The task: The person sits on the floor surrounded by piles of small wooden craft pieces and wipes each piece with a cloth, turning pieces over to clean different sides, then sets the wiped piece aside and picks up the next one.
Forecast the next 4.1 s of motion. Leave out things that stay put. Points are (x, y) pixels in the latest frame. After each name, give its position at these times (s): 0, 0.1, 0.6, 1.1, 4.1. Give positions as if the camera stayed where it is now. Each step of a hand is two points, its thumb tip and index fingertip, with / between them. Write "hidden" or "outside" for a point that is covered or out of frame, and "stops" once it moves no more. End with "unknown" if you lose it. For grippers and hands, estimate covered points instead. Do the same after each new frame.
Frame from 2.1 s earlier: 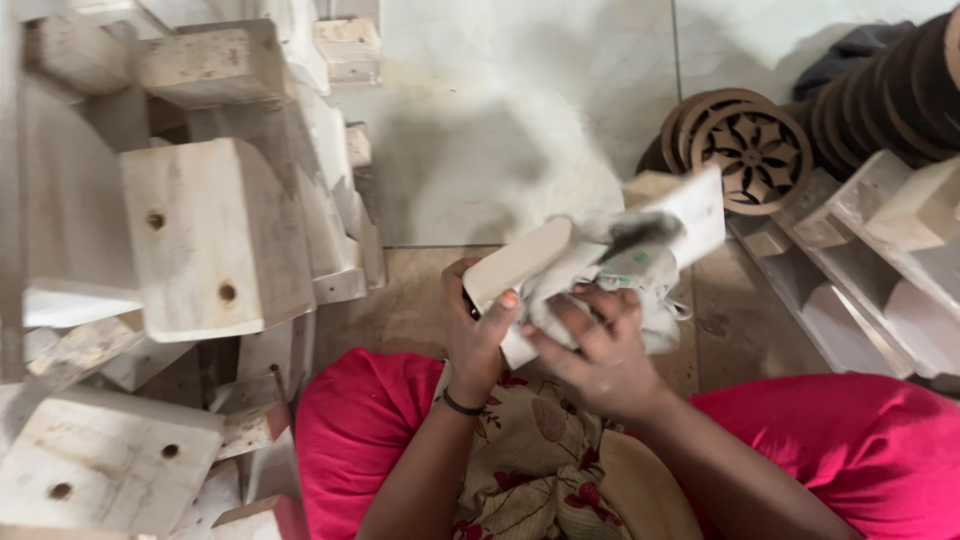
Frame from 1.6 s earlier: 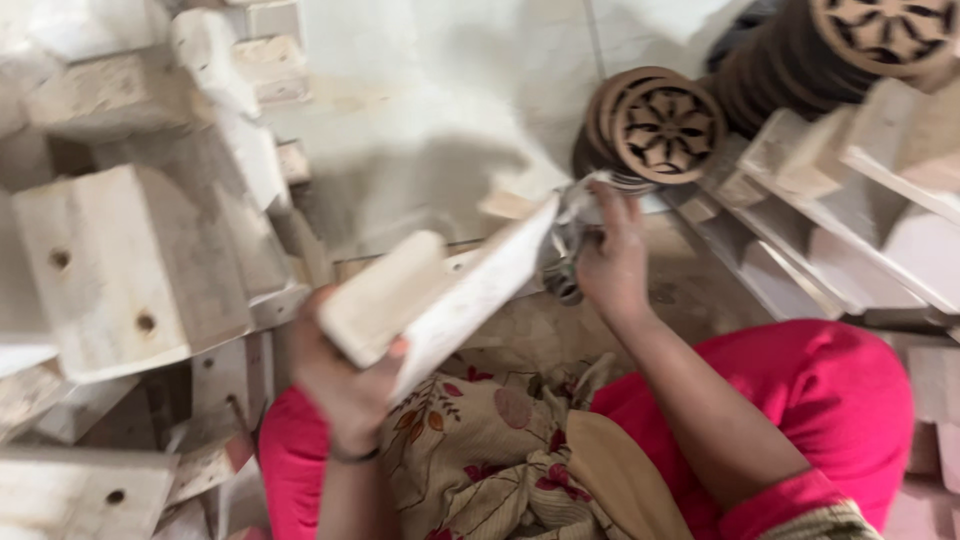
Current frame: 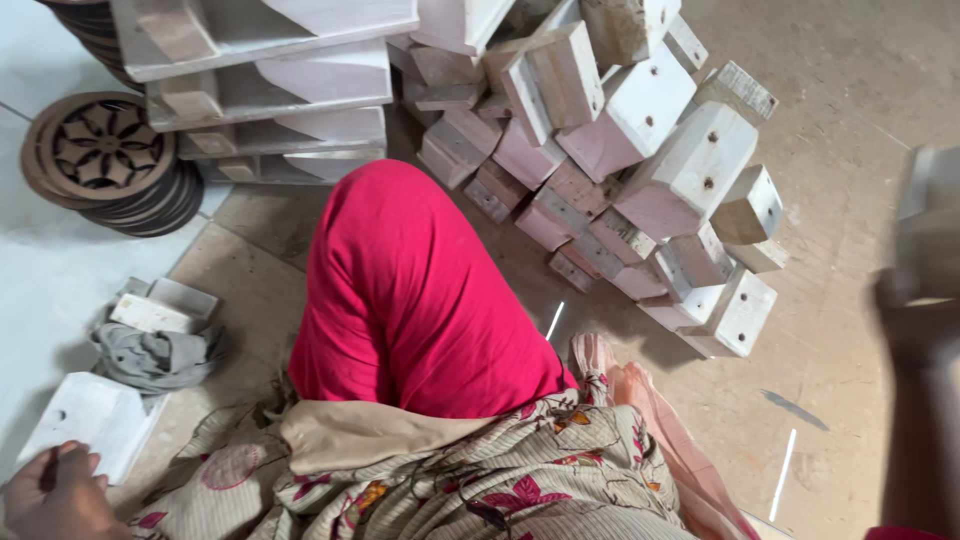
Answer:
whitewashed wooden bracket: hidden (861, 245) (771, 264) hidden hidden
left hand: (78, 436)/(66, 437) (75, 434)/(61, 434) (95, 417)/(80, 419) (53, 404)/(89, 403) (59, 359)/(59, 364)

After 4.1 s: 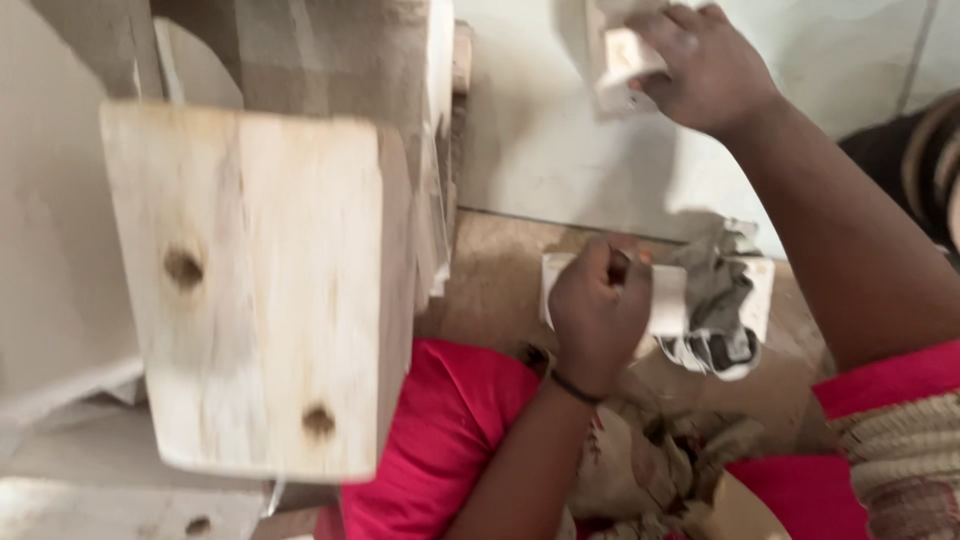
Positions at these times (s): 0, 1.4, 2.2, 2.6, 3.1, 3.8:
whitewashed wooden bracket: (627, 52) (730, 56) stops
left hand: (646, 254)/(633, 247) outside (682, 321)/(680, 298) (673, 363)/(666, 352) (659, 384)/(651, 375) (688, 333)/(672, 329)
right hand: (631, 100)/(619, 29) (919, 317)/(926, 290) (647, 90)/(645, 64) outside outside (591, 43)/outside

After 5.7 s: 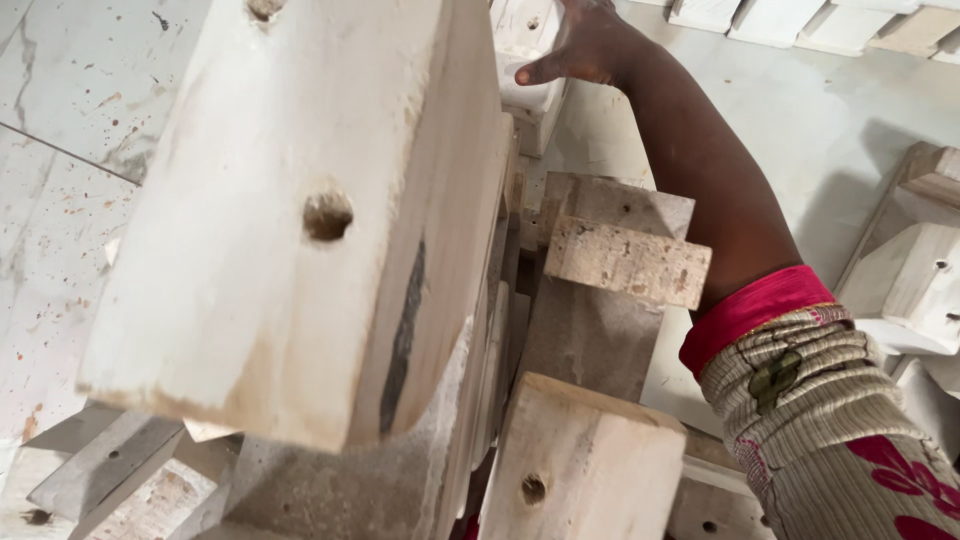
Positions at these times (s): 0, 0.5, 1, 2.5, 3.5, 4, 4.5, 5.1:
grey wiping cloth: outside outside outside outside outside (827, 503) (830, 491) outside
whitewashed wooden bracket: hidden (570, 21) (822, 269) outside outside outside outside outside

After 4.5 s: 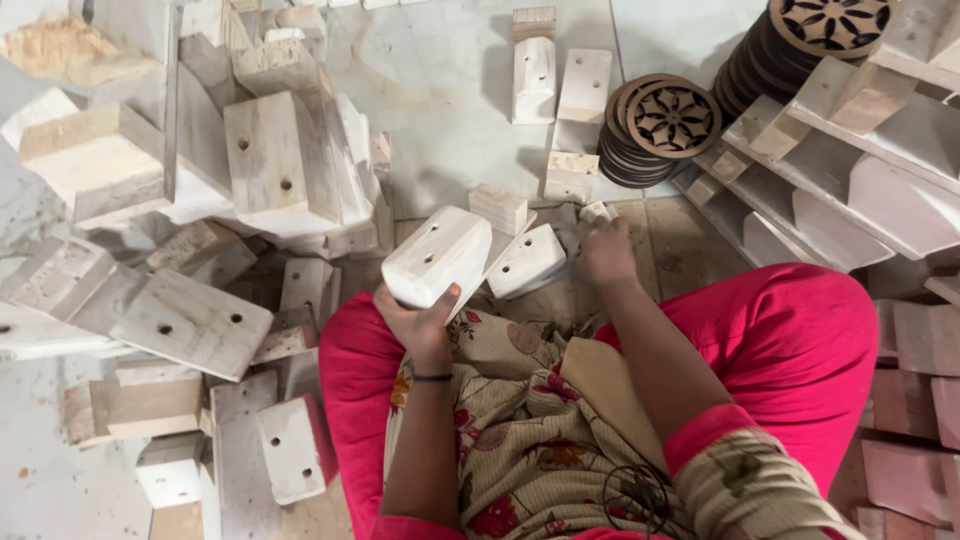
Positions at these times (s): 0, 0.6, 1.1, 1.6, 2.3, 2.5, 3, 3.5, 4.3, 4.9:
grey wiping cloth: (582, 233) (646, 222) (590, 213) (549, 236) (608, 205) (553, 250) (607, 200) (596, 203) (574, 232) (603, 195)
whitewashed wooden bracket: (453, 252) (539, 240) (538, 247) (547, 242) (548, 245) (542, 236) (536, 239) (537, 238) (538, 239) (545, 244)
left hand: (453, 284)/(400, 272) (526, 287)/(480, 245) (519, 289)/(482, 241) (533, 280)/(489, 234) (531, 280)/(489, 233) (521, 275)/(481, 233) (515, 285)/(479, 236) (516, 284)/(478, 235) (519, 281)/(482, 235) (526, 283)/(485, 235)
right hand: (579, 246)/(576, 226) (640, 211)/(669, 176) (590, 233)/(574, 196) (556, 257)/(534, 222) (614, 213)/(611, 171) (544, 269)/(542, 240) (608, 222)/(610, 178) (607, 222)/(604, 181) (573, 250)/(555, 213) (595, 216)/(598, 176)

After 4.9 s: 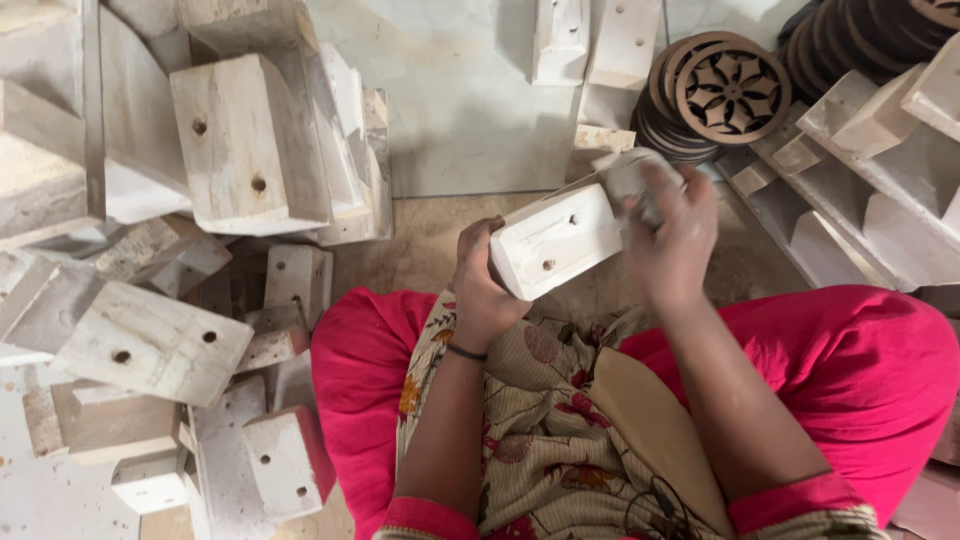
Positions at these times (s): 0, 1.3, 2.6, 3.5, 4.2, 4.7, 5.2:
grey wiping cloth: (641, 185) (646, 175) (631, 185) (517, 276) (533, 256) (563, 245) (643, 187)
right hand: (626, 205)/(637, 161) (647, 195)/(662, 157) (644, 211)/(640, 161) (545, 287)/(515, 277) (580, 256)/(548, 232) (606, 252)/(569, 235) (671, 212)/(661, 174)

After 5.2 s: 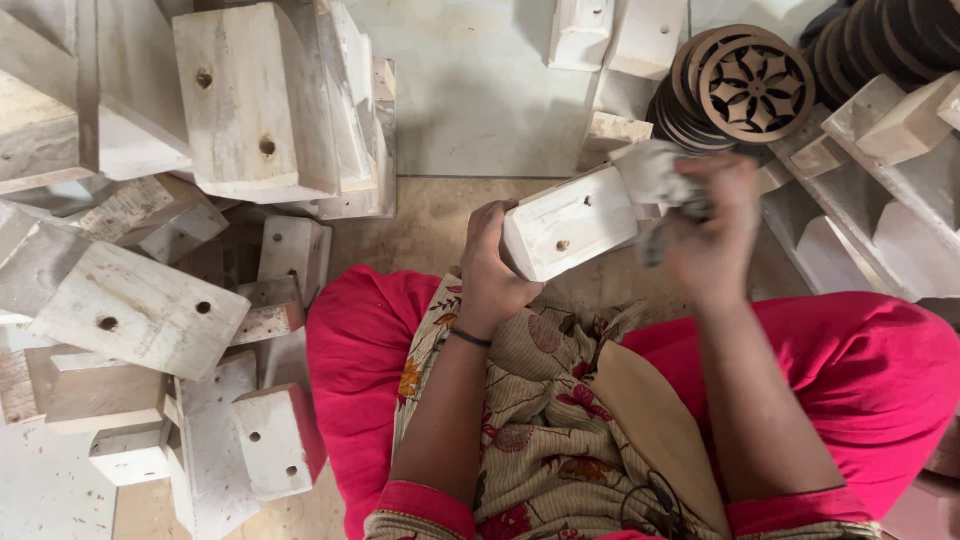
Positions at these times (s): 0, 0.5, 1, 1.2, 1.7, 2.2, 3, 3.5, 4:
grey wiping cloth: (657, 183) (663, 184) (641, 189) (532, 250) (663, 185) (673, 169) (527, 244) (656, 189) (598, 254)
right hand: (683, 210)/(678, 170) (681, 199)/(661, 170) (665, 217)/(653, 179) (562, 280)/(534, 263) (675, 223)/(669, 197) (685, 194)/(689, 155) (573, 263)/(547, 246) (674, 211)/(670, 172) (617, 267)/(609, 258)

